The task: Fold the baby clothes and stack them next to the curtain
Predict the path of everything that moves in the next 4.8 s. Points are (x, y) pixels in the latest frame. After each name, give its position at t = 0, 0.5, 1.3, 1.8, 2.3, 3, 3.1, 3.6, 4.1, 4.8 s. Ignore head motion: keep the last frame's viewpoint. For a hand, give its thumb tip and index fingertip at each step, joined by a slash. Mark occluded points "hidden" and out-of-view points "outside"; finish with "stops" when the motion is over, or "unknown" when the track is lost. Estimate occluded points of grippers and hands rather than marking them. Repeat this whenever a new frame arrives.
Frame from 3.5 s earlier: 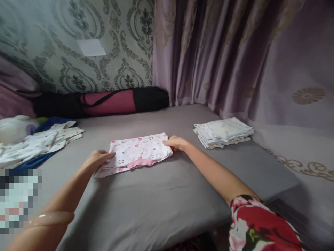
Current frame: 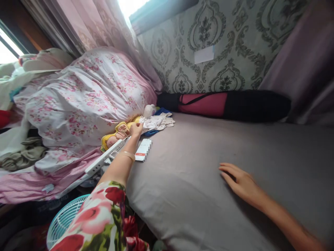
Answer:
white baby shirt with hippo print: (149, 123) (164, 124) (204, 127) (242, 127) (254, 137) (257, 176) (257, 176) (257, 176) (252, 174) (248, 228)
right hand: (222, 174)/(215, 170) (203, 167)/(197, 166) (220, 156)/(214, 151) (227, 156)/(224, 146) (294, 140)/(291, 135) (272, 154)/(267, 157) (273, 154)/(269, 157) (272, 154)/(268, 158) (270, 148)/(264, 150) outside

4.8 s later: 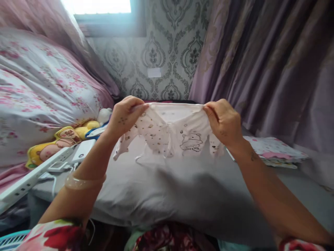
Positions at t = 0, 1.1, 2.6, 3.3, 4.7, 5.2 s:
white baby shirt with hippo print: (171, 131) (168, 178) (173, 145) stops
left hand: (148, 107)/(146, 108) (151, 139)/(149, 143) (166, 126)/(164, 128) (175, 128)/(176, 126) (192, 136)/(191, 132) (191, 137)/(191, 132)
right hand: (203, 110)/(200, 110) (188, 142)/(189, 146) (179, 127)/(180, 129) (207, 139)/(208, 142) (213, 137)/(213, 136) (189, 132)/(188, 131)

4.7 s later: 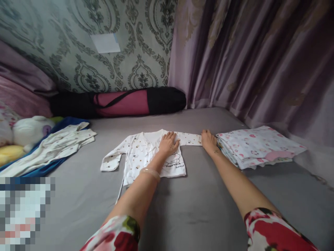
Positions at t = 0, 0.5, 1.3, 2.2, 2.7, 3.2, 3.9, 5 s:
left hand: (178, 141)/(176, 134) (178, 143)/(176, 133) (157, 135)/(156, 130) (131, 137)/(130, 138) (129, 139)/(126, 138) (100, 148)/(96, 145) (93, 146)/(93, 147) (102, 152)/(101, 146)
right hand: (203, 136)/(203, 134) (174, 136)/(173, 132) (192, 135)/(193, 130) (131, 146)/(133, 137) (131, 146)/(134, 136) (131, 146)/(134, 137) (121, 146)/(127, 137) (126, 139)/(127, 133)

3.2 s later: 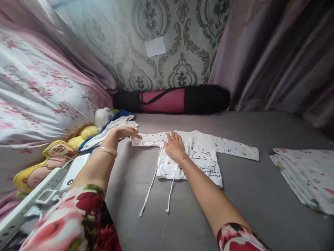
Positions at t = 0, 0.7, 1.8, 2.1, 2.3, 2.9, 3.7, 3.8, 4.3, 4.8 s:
left hand: (141, 138)/(138, 135) (136, 136)/(136, 136) (142, 142)/(141, 136) (146, 146)/(144, 149) (158, 176)/(150, 176) (144, 152)/(143, 153) (183, 177)/(181, 172) (183, 178)/(180, 172) (179, 167)/(179, 171) (188, 175)/(187, 177)
right hand: (165, 141)/(168, 134) (156, 140)/(161, 133) (162, 135)/(163, 129) (192, 147)/(187, 149) (181, 177)/(177, 179) (174, 176)/(172, 172) (186, 175)/(185, 170) (187, 175)/(185, 170) (194, 163)/(191, 161) (188, 165)/(182, 163)

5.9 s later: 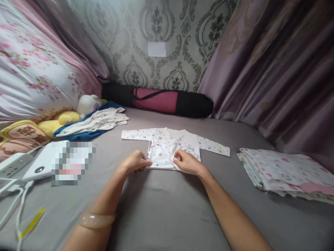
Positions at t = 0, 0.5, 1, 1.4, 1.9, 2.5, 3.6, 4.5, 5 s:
left hand: (152, 164)/(144, 169) (162, 150)/(166, 149) (168, 153)/(167, 145) (170, 156)/(168, 146) (171, 157)/(169, 146) (172, 153)/(172, 146) (172, 153)/(175, 151) stops
right hand: (176, 162)/(175, 159) (174, 135)/(172, 136) (170, 138)/(169, 137) (172, 134)/(171, 134) (175, 133)/(175, 137) (176, 137)/(176, 138) (172, 138)/(175, 137) (178, 139)/(175, 137) (178, 137)/(176, 135)

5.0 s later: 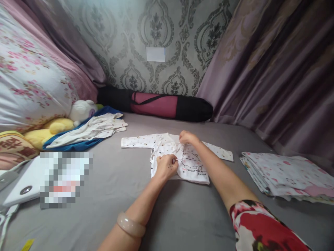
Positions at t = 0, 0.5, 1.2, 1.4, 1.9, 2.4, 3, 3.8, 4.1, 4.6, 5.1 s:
left hand: (176, 162)/(178, 162) (174, 162)/(168, 152) (179, 163)/(178, 157) (180, 168)/(176, 157) (181, 167)/(180, 157) (186, 172)/(183, 160) (188, 167)/(186, 162) (187, 167)/(180, 155) (186, 166)/(178, 155) (154, 157)/(149, 158) unknown
right hand: (181, 143)/(177, 141) (163, 142)/(163, 135) (188, 140)/(186, 136) (184, 142)/(185, 136) (204, 146)/(200, 148) (206, 180)/(215, 188) (205, 166)/(204, 170) (188, 145)/(188, 141) (184, 144)/(186, 138) (184, 153)/(178, 151) (169, 173)/(166, 171)

